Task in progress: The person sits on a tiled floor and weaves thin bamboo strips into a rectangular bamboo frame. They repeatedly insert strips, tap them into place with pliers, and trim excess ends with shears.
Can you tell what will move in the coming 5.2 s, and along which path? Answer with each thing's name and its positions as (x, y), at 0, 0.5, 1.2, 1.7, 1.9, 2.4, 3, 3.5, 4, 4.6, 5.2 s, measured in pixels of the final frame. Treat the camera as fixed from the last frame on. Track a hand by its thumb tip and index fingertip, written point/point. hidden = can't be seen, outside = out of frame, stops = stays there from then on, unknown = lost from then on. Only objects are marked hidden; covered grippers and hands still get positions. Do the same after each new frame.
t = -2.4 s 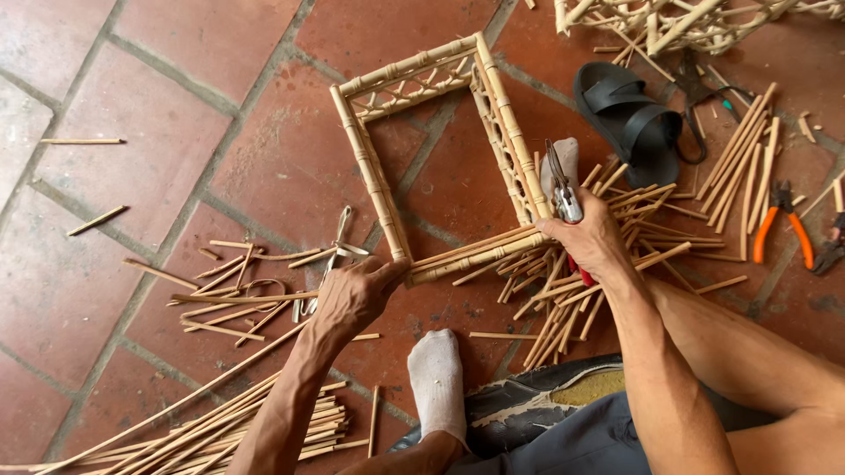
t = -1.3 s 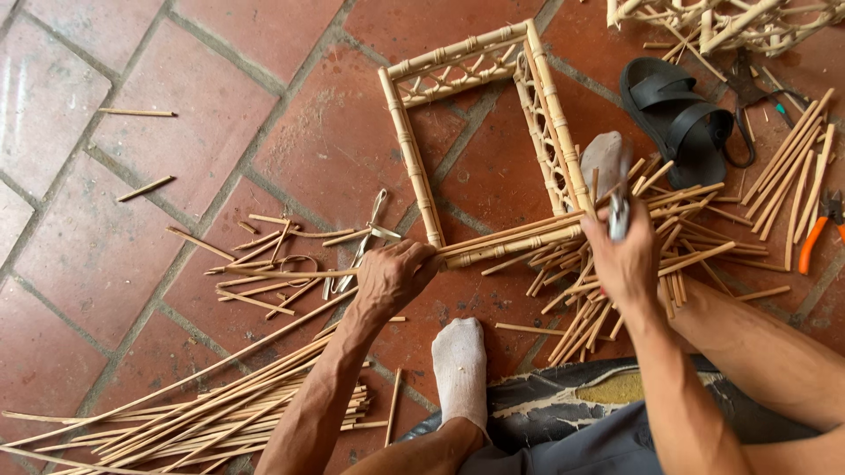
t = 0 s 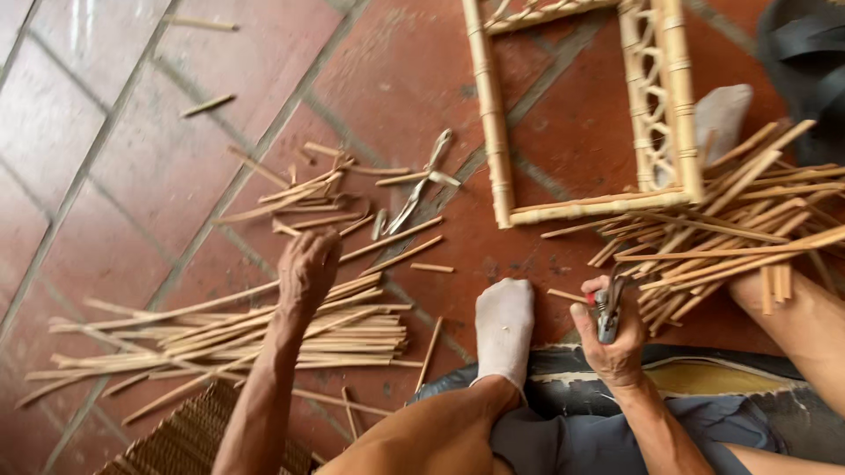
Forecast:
red-handled pruning shears: (609, 311) (618, 280) (629, 264) (625, 273) (741, 239) (688, 240) (546, 199) (580, 169) (612, 180) (586, 285) (620, 293)
pair of long bamboo strips: (264, 288) (270, 287) (279, 383) (304, 269) (358, 252) (402, 225) (440, 212) (373, 225) (361, 236) (428, 239) (473, 243)
left hand: (338, 242)/(337, 238) (296, 279)/(300, 272) (302, 379)/(306, 371) (333, 270)/(330, 265) (381, 257)/(387, 251) (453, 227)/(450, 233) (488, 212)/(477, 229) (480, 218)/(479, 208) (504, 226)/(491, 217) (569, 235)/(555, 228) (610, 259)/(598, 245)
right hand: (574, 308)/(593, 288) (589, 285)/(606, 270) (596, 271)/(617, 256) (593, 274)/(610, 253) (684, 224)/(696, 212) (659, 228)/(669, 214) (562, 192)/(569, 185) (587, 188)/(600, 187) (605, 196)/(620, 188) (565, 293)/(586, 255) (592, 285)/(597, 287)

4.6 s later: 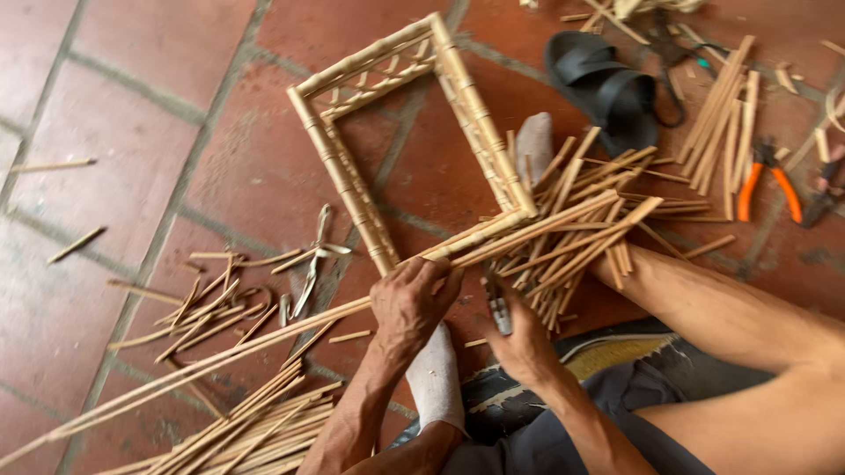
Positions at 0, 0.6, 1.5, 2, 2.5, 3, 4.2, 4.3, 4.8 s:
red-handled pruning shears: (498, 306) (530, 304) (560, 188) (537, 173) (546, 171) (531, 291) (529, 257) (531, 252) (545, 180)
pair of long bamboo strips: (330, 314) (377, 303) (315, 317) (295, 317) (295, 315) (318, 312) (346, 329) (339, 329) (333, 308)
left hand: (458, 269)/(445, 267) (501, 279)/(489, 269) (375, 292)/(377, 278) (379, 278)/(382, 268) (402, 273)/(392, 269) (405, 265)/(393, 266) (492, 294)/(493, 284) (487, 288)/(492, 273) (376, 286)/(381, 275)
right hand: (482, 320)/(489, 279) (504, 304)/(510, 304) (531, 206)/(543, 199) (517, 205)/(528, 192) (527, 200)/(541, 191) (507, 304)/(507, 279) (504, 281)/(503, 268) (502, 278)/(505, 265) (526, 205)/(542, 197)

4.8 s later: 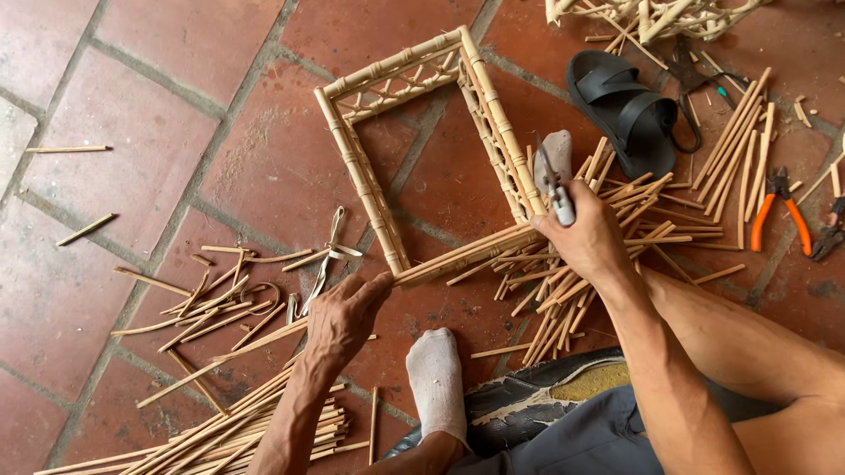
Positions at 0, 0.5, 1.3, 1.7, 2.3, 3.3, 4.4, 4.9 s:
red-handled pruning shears: (558, 195) (554, 188) (579, 276) (521, 317) (561, 282) (554, 191) (593, 212) (514, 321)
pair of long bamboo strips: (341, 309) (337, 304) (357, 291) (429, 292) (403, 311) (395, 278) (407, 266) (471, 281)
left hand: (385, 290)/(390, 279) (392, 284)/(396, 273) (406, 274)/(397, 272) (509, 281)/(501, 268) (508, 297)/(519, 285) (410, 278)/(413, 268) (401, 269)/(395, 272) (497, 275)/(493, 276)
right hand: (538, 218)/(554, 212) (533, 219)/(543, 209) (554, 272)/(561, 259) (499, 328)/(511, 293) (532, 299)/(532, 289) (534, 212)/(548, 202) (561, 213)/(578, 198) (493, 331)/(509, 288)

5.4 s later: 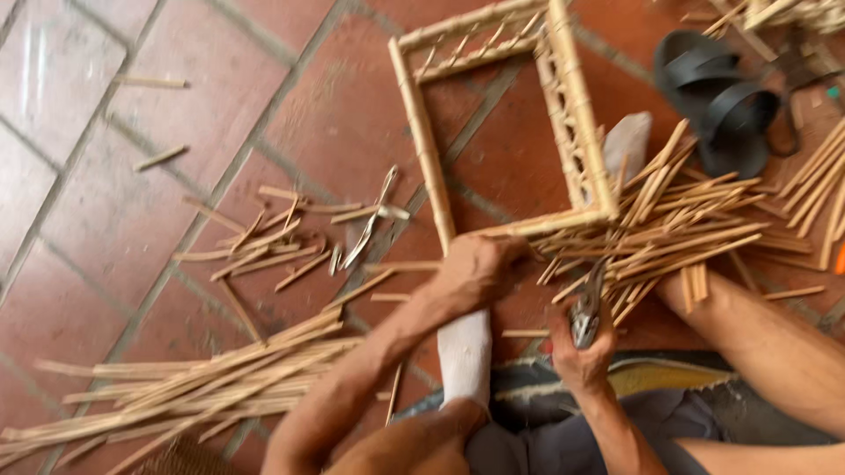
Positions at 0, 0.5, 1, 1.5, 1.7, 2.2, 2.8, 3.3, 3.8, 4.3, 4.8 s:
red-handled pruning shears: (586, 313) (520, 311) (497, 247) (574, 213) (590, 195) (633, 189) (615, 176) (624, 175) (648, 207) (527, 310) (550, 315)
pair of long bamboo strips: (462, 264) (321, 222) (399, 265) (470, 244) (498, 233) (505, 222) (515, 226) (518, 227) (522, 228) (563, 238) hidden
left hand: (529, 263)/(520, 257) (339, 226)/(340, 213) (409, 272)/(413, 267) (381, 266)/(382, 250) (426, 252)/(430, 243) (441, 239)/(444, 233) (458, 240)/(467, 235) (453, 248)/(449, 240) (445, 245)/(444, 239) (508, 263)/(504, 258) (503, 267)/(502, 261)
right hand: (554, 312)/(563, 311) (502, 313)/(511, 287) (454, 265)/(454, 253) (531, 224)/(542, 210) (573, 215)/(591, 213) (607, 210)/(621, 203) (593, 204)/(608, 196) (597, 204)/(615, 196) (618, 202)/(639, 189) (501, 318)/(514, 301) (523, 316)/(529, 314)

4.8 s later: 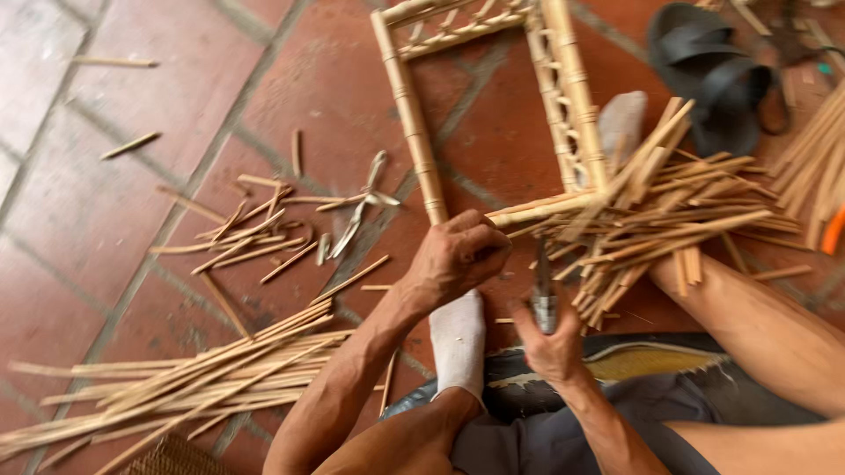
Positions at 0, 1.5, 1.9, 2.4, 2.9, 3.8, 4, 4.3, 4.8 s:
red-handled pruning shears: (544, 301) (572, 273) (561, 278) (537, 248) (638, 197) (619, 167) (601, 159) (622, 159) (624, 161)
bunch of three bamboo strips: hidden (266, 369) (251, 337) (399, 288) (403, 246) (388, 236) (391, 233) (408, 236) (409, 234)
left hand: (496, 253)/(495, 247) (299, 348)/(300, 346) (284, 314)/(295, 301) (429, 284)/(436, 284) (397, 254)/(407, 239) (382, 249)/(386, 233) (392, 246)/(396, 226) (437, 237)/(432, 227) (441, 237)/(429, 230)
right hand: (517, 302)/(523, 300) (547, 289)/(557, 271) (536, 293)/(543, 269) (503, 240)/(517, 216) (597, 196)/(603, 202) (589, 190)/(600, 184) (580, 187)/(595, 186) (590, 190)/(600, 172) (592, 187)/(605, 176)

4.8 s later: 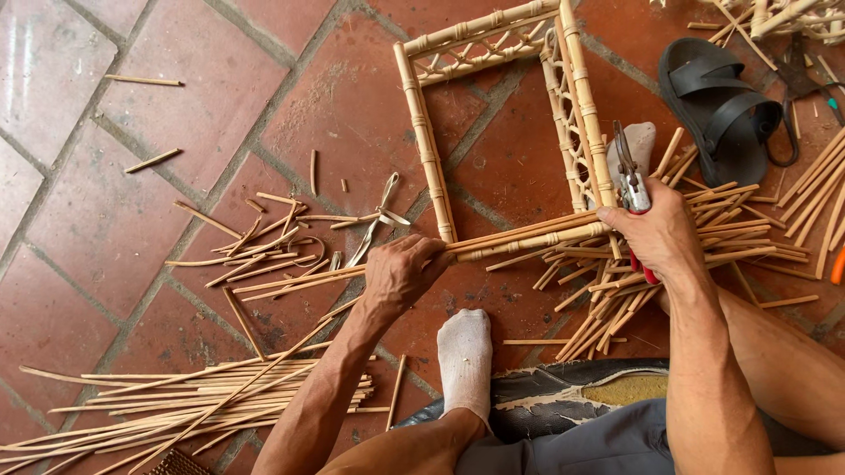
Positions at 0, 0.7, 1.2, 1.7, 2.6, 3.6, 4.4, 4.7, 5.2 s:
red-handled pruning shears: (632, 187) (546, 317) (635, 301) (657, 218) (618, 180) (544, 328) (568, 329) (530, 315) (552, 307)
bunch of three bamboo strips: (420, 253) (504, 266) (469, 278) (483, 249) (478, 238) (493, 238) hidden hidden hidden
left hand: (451, 257)/(440, 250) (541, 267)/(528, 264) (579, 301)/(570, 285) (452, 263)/(450, 250) (452, 252)/(450, 239) (453, 257)/(446, 254) (400, 261)/(401, 252) (289, 281)/(289, 274) (281, 376)/(284, 360)
right hand: (601, 212)/(614, 202) (526, 329)/(546, 290) (595, 306)/(596, 300) (618, 229)/(627, 229) (591, 217)/(600, 202) (519, 337)/(526, 309) (534, 322)/(537, 315) (502, 314)/(518, 280) (527, 311)/(534, 289)

